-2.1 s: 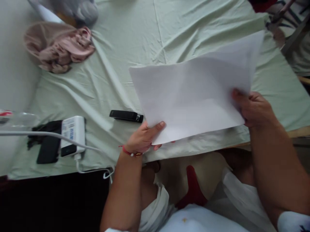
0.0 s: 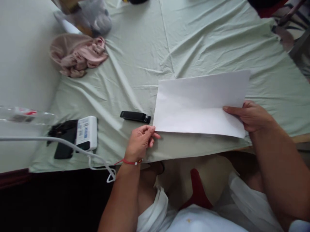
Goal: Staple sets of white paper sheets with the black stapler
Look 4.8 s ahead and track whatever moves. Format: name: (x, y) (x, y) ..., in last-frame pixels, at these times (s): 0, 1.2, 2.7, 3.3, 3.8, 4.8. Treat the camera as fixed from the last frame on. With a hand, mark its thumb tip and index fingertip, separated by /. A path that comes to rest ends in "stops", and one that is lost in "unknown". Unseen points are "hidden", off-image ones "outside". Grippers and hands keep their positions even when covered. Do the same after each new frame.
stack of white paper sheets: (202, 105) (191, 103) (199, 109) (209, 99) (202, 107) (211, 94)
black stapler: (135, 117) (133, 117) (131, 123) (132, 120) stops
left hand: (159, 125)/(154, 132) (136, 124)/(138, 114) (132, 129)/(139, 119) (149, 118)/(152, 116) (163, 118)/(159, 125) (164, 116)/(160, 127)
right hand: (221, 110)/(223, 107) (207, 109)/(209, 105) (217, 109)/(219, 108) (230, 106)/(233, 98) (226, 105)/(229, 102) (234, 99)/(237, 96)

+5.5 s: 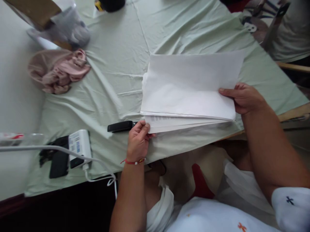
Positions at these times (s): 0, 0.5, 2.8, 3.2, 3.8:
stack of white paper sheets: (191, 90) (192, 98) (182, 107) (185, 96) (183, 89)
left hand: (154, 123)/(150, 124) (141, 118)/(149, 121) (157, 126)/(150, 123) (155, 125)/(150, 120) (158, 122)/(151, 117)
right hand: (217, 92)/(216, 87) (215, 97)/(216, 93) (206, 107)/(209, 99) (205, 102)/(208, 101) (205, 105)/(210, 100)

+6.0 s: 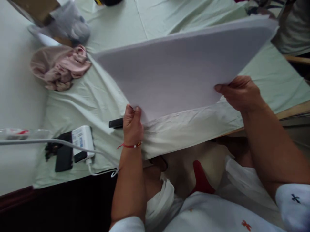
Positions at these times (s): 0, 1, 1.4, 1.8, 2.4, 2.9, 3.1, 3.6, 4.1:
stack of white paper sheets: (179, 71) (182, 83) (181, 78) (183, 80) (188, 86) (178, 88) (176, 88) (181, 85) (185, 83)
left hand: (139, 106)/(135, 106) (145, 106)/(142, 103) (149, 107)/(146, 99) (150, 110)/(143, 99) unknown
right hand: (212, 88)/(218, 84) (211, 95)/(219, 90) (212, 94)/(216, 88) (208, 94)/(215, 83) (206, 96)/(210, 91) (206, 94)/(210, 92) (206, 94)/(210, 91) (208, 92)/(212, 88) (208, 92)/(211, 85)

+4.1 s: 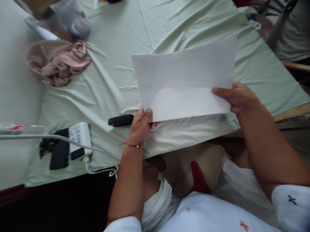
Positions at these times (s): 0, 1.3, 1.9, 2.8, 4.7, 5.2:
stack of white paper sheets: (186, 82) (185, 85) (175, 92) (174, 89) (192, 84) (198, 81)
left hand: (155, 107)/(154, 109) (129, 123)/(128, 123) (131, 127)/(126, 114) (128, 132)/(127, 115) (154, 110)/(154, 118) (160, 111)/(154, 117)
right hand: (209, 92)/(212, 86) (201, 98)/(207, 95) (190, 102)/(194, 100) (189, 101)/(191, 98) (216, 84)/(215, 81) (225, 83)/(227, 79)

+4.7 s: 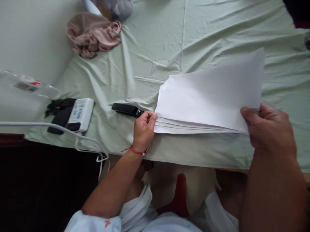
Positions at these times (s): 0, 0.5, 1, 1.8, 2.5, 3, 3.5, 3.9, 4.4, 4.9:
stack of white paper sheets: (211, 100) (219, 100) (235, 90) (210, 110) (213, 100) (224, 109) (218, 109) (205, 101) (205, 99) (206, 95)
left hand: (159, 112)/(156, 120) (165, 116)/(157, 119) (173, 116)/(163, 123) (164, 118)/(165, 114) (165, 121)/(162, 109) (168, 121)/(163, 116) (167, 122)/(159, 118) (163, 114)/(166, 110) (161, 119)/(158, 109) (167, 114)/(164, 104)
right hand: (239, 109)/(239, 105) (252, 113)/(256, 109) unknown

